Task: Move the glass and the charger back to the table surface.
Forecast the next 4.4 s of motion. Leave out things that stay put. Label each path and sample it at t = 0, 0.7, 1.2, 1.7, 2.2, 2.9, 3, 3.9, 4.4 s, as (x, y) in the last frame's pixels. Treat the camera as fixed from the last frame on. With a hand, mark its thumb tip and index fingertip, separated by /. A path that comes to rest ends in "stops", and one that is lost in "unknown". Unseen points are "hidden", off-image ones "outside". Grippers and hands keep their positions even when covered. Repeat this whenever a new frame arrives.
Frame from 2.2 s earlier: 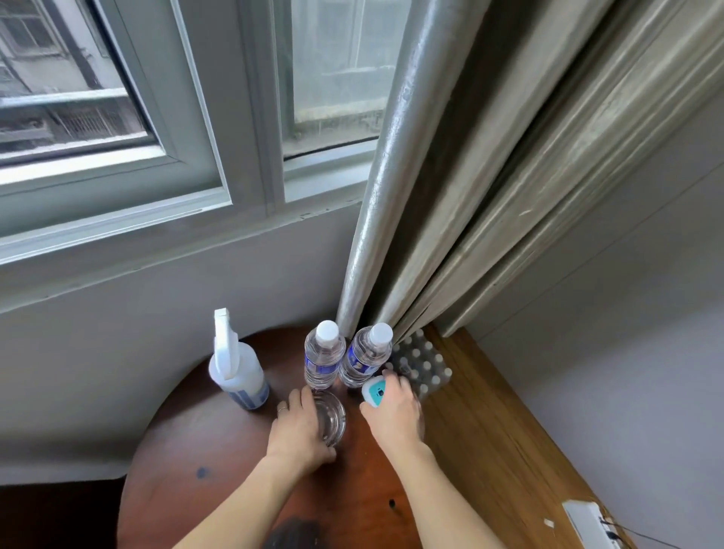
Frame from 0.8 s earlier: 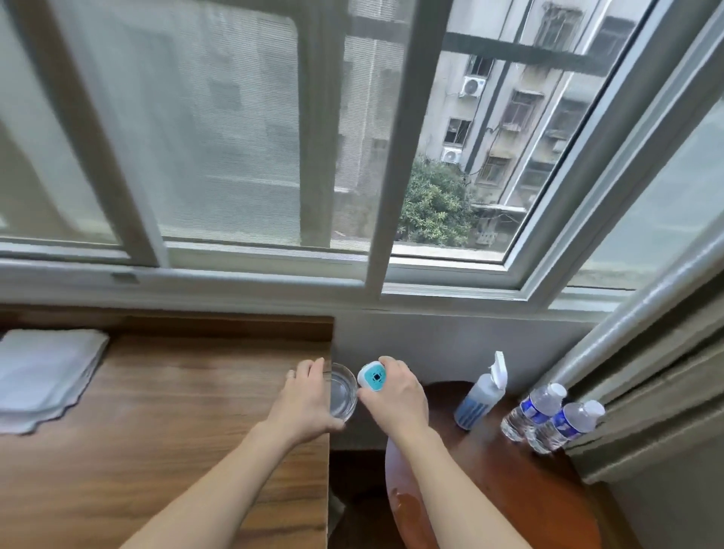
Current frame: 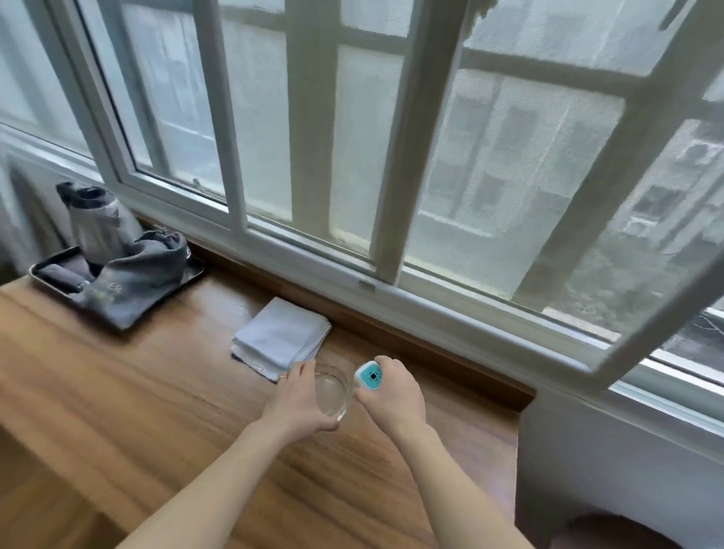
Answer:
clear glass ashtray: (326, 392) (194, 326) (175, 296) (185, 284) (188, 286) (181, 292) stops
white and teal charger: (369, 376) (227, 304) (203, 269) (197, 244) (193, 240) (190, 238) (190, 239) (188, 242) (177, 229)
left hand: (344, 424)/(314, 358) (209, 350)/(192, 304) (192, 315)/(172, 276) (196, 302)/(188, 266) (200, 302)/(193, 268) (190, 270)/(201, 249) (189, 272)/(201, 249) (197, 261)/(203, 248) (201, 265)/(212, 249)
right hand: (354, 380)/(373, 357) (232, 319)/(253, 301) (206, 286)/(227, 271) (203, 263)/(228, 254) (197, 256)/(224, 254) (197, 247)/(223, 255) (197, 248)/(220, 255) (203, 271)/(221, 258) (208, 270)/(231, 262)

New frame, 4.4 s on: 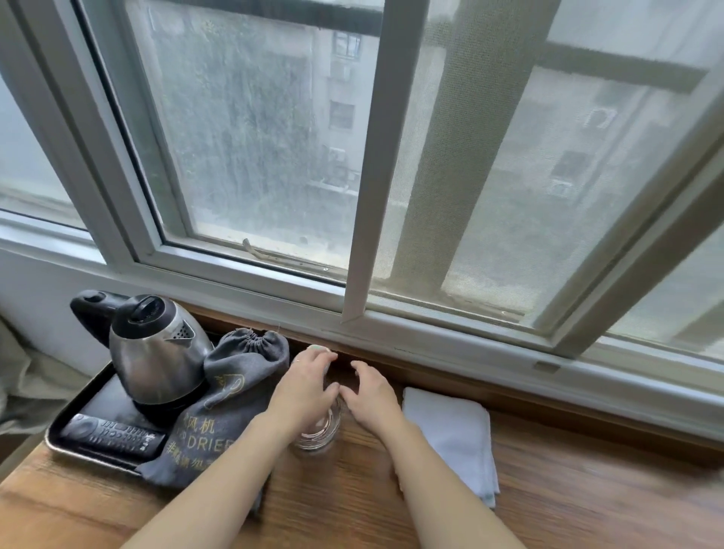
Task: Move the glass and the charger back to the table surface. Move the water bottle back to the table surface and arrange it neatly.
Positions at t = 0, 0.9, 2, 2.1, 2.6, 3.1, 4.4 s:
left hand: (334, 382)/(334, 352) outside/(546, 542) outside outside outside outside outside
right hand: (339, 384)/(354, 360) outside outside outside outside outside outside

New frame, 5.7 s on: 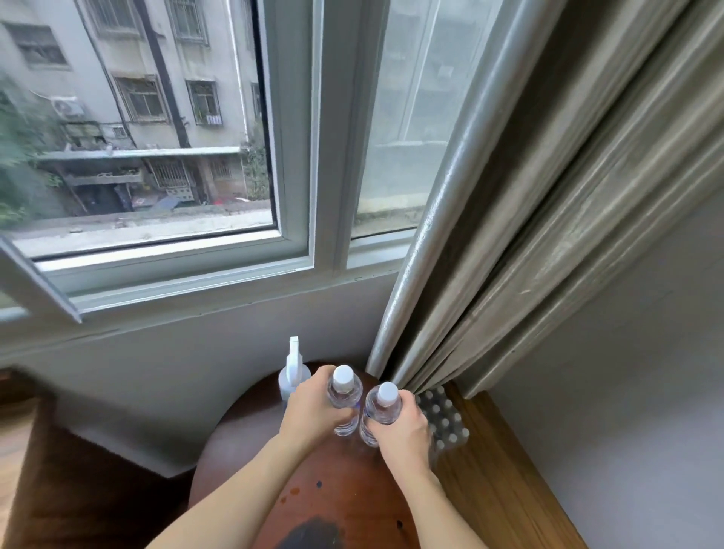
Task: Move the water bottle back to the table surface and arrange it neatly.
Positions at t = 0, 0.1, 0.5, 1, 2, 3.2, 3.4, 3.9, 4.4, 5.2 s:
water bottle with blue label: (345, 400) (331, 404) (215, 429) outside outside outside outside outside outside outside
water bottle with blue label: (380, 414) (368, 419) (257, 454) outside outside outside outside outside outside outside
left hand: (349, 409)/(343, 385) (337, 416)/(330, 391) (191, 469)/(185, 412) outside unknown
right hand: (366, 418)/(390, 397) (355, 425)/(377, 406) (225, 466)/(264, 435) outside unknown

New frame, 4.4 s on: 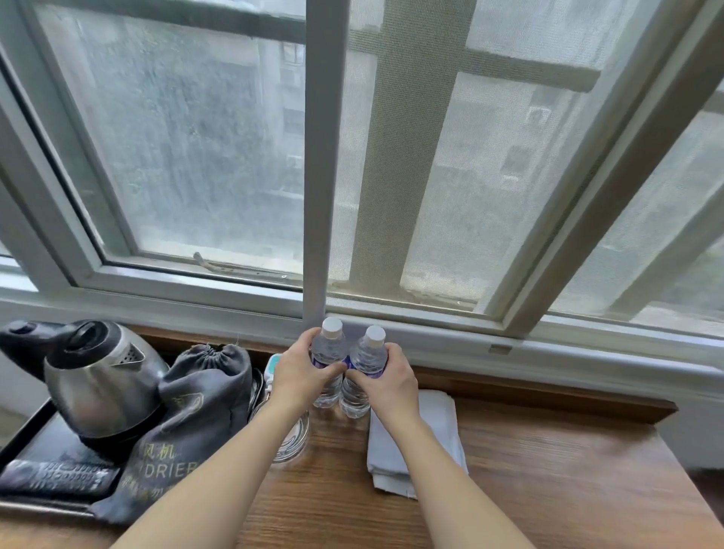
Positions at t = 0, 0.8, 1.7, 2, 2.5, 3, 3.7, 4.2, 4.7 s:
left hand: (346, 361)/(325, 329) (338, 385)/(306, 347) (331, 381)/(312, 347) (327, 378)/(313, 348) (335, 381)/(315, 354) (336, 385)/(315, 354) (334, 388)/(314, 348) (335, 394)/(315, 353) (337, 393)/(311, 355)
right hand: (345, 368)/(374, 353) (350, 394)/(375, 363) (347, 392)/(374, 367) (349, 392)/(372, 369) (356, 390)/(373, 367) (351, 389)/(374, 367) (350, 397)/(373, 372) (356, 398)/(371, 381) (347, 398)/(373, 376)

